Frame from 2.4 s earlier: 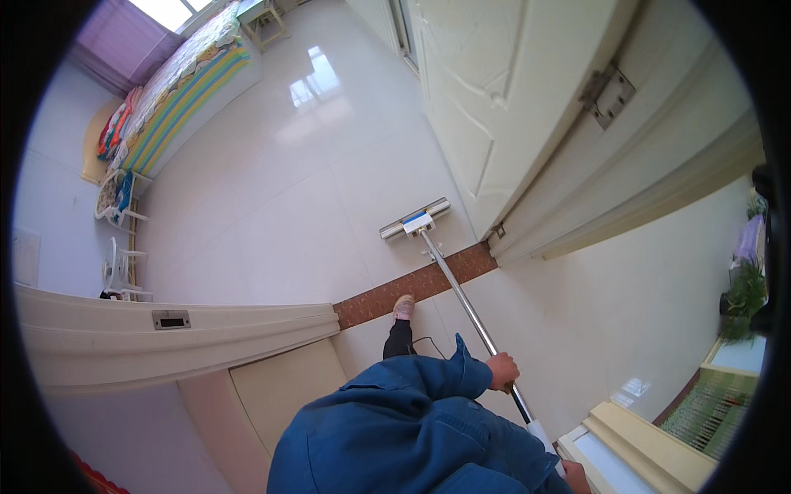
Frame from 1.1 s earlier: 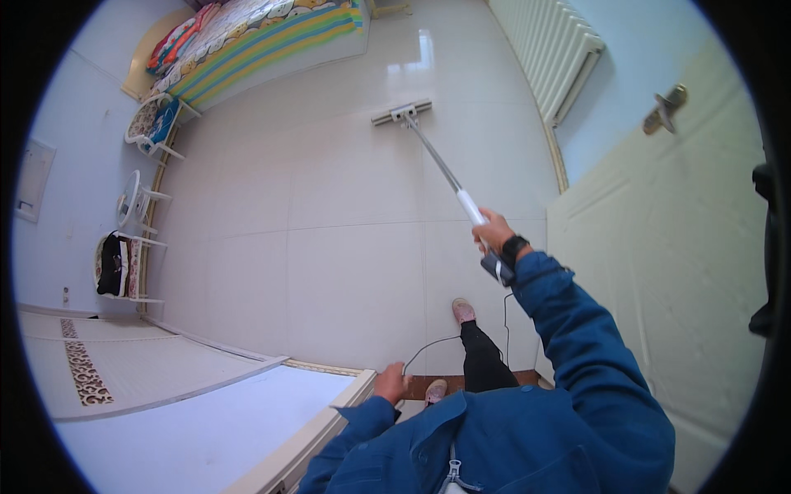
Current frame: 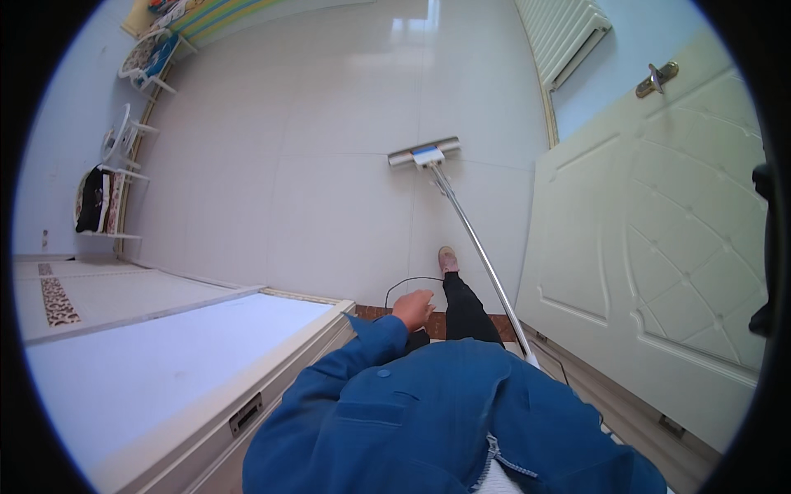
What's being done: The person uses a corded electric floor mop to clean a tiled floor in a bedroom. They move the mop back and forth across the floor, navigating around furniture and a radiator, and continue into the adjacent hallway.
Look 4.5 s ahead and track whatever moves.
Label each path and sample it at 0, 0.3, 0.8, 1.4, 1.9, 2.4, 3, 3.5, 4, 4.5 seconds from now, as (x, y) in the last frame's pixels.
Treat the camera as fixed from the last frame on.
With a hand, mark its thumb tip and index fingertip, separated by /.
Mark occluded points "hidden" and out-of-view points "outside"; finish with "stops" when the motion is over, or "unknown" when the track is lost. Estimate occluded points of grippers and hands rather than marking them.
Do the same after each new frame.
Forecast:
sponge mop with silver pole: (478, 247) (481, 246) (447, 103) (455, 141) (473, 277) (457, 385) (452, 396) (403, 346) (472, 411) (483, 481)
left hand: (432, 307)/(430, 296) (431, 305)/(428, 298) (413, 296)/(406, 287) (407, 290)/(402, 281) (468, 336)/(472, 323) (458, 436)/(461, 431) (460, 429)/(460, 426) (409, 351)/(409, 349) (468, 410)/(469, 410) (472, 493)/(473, 492)
right hand: (529, 388)/(534, 372) (533, 399)/(538, 391) (471, 173)/(478, 182) (483, 240)/(487, 242) (493, 417)/(498, 410) outside outside (482, 439)/(488, 423) outside/(521, 493) outside

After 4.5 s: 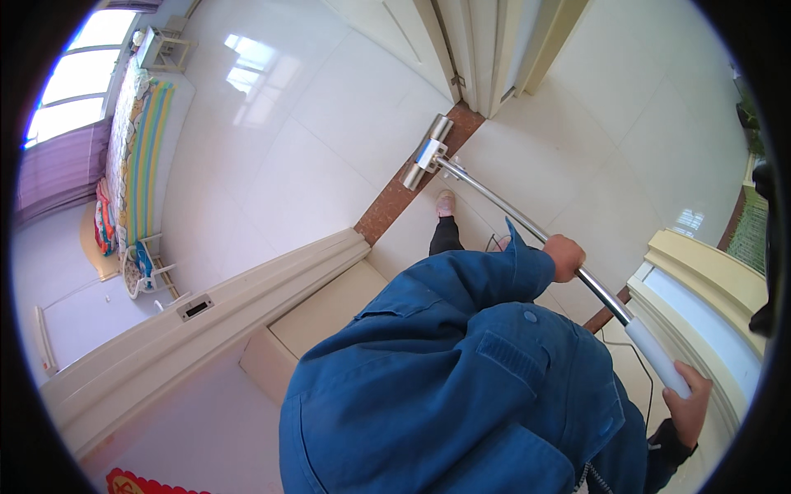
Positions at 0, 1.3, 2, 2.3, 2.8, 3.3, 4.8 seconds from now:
sponge mop with silver pole: (538, 231) (493, 222) (535, 277) (491, 221) (408, 177) (523, 199) (481, 207)
left hand: (568, 269)/(568, 266) (505, 254)/(506, 249) (558, 319)/(558, 313) (529, 249)/(528, 241) (452, 198)/(447, 191) (541, 226)/(543, 218) (519, 202)/(514, 200)
right hand: (668, 395)/(680, 366) (582, 406)/(595, 383) (632, 451)/(634, 446) (676, 347)/(680, 336) (594, 209)/(594, 191) (681, 317)/(686, 300) (687, 169)/(692, 168)

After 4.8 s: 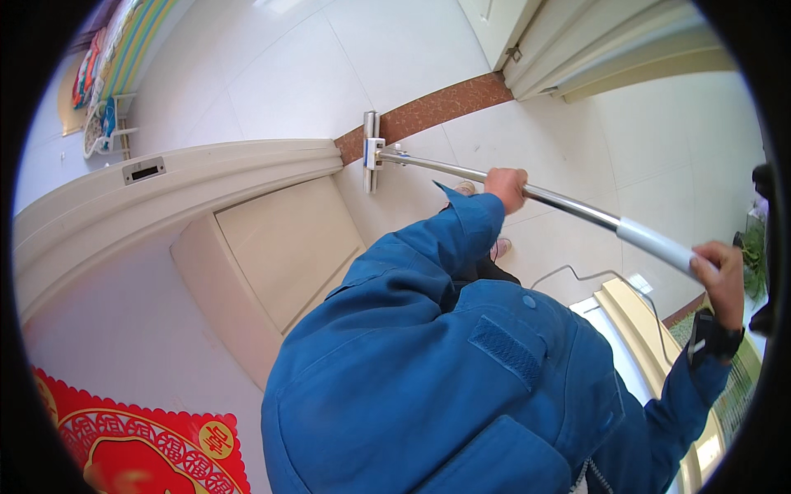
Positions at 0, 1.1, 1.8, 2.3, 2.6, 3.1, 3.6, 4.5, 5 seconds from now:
sponge mop with silver pole: (494, 180) (623, 252) (511, 198) (475, 224) (558, 217) (683, 236) (655, 200) (580, 252) (675, 192)
left hand: (523, 192)/(521, 188) (639, 281)/(638, 275) (541, 199)/(538, 193) (498, 211)/(495, 208) (563, 211)/(563, 208) (701, 262)/(698, 257) (681, 216)/(677, 212) (590, 233)/(588, 231) (711, 205)/(707, 202)
right hand: (696, 262)/(698, 263) (725, 376)/(724, 379) (699, 252)/(704, 255) (659, 240)/(661, 226) (712, 264)/(713, 252) unknown

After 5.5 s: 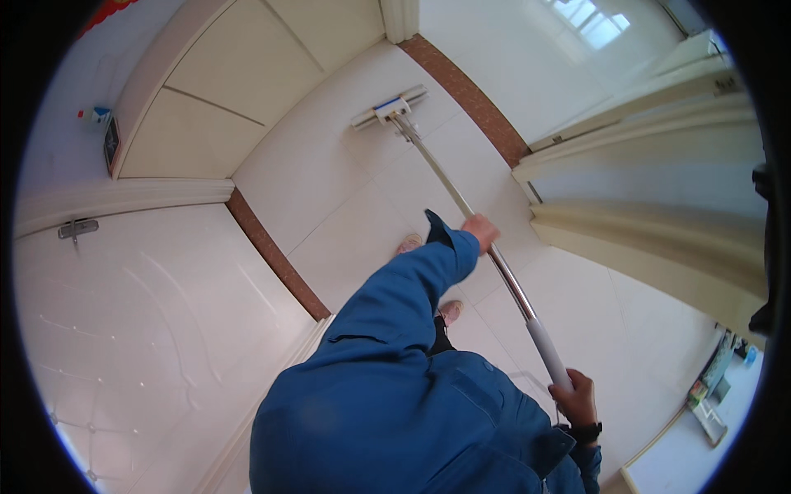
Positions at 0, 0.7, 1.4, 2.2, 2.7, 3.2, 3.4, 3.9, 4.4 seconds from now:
sponge mop with silver pole: (467, 211) (343, 223) (496, 315) (311, 273) (435, 338) (529, 370) (508, 361) (456, 299) (539, 368)
left hand: (483, 240)/(485, 240) (374, 236)/(375, 233) (536, 354)/(535, 349) (349, 269)/(347, 265) (461, 327)/(460, 325) (554, 387)/(556, 386) (534, 377)/(535, 376) (462, 294)/(463, 289) (543, 380)/(545, 378)
right hand: (550, 388)/(556, 379) (490, 315)/(494, 301) (619, 432)/(621, 428) (417, 350)/(427, 345) (567, 400)/(573, 392) (618, 449)/(621, 446) (600, 444)/(602, 442) (540, 393)/(540, 392) (575, 456)/(575, 455)

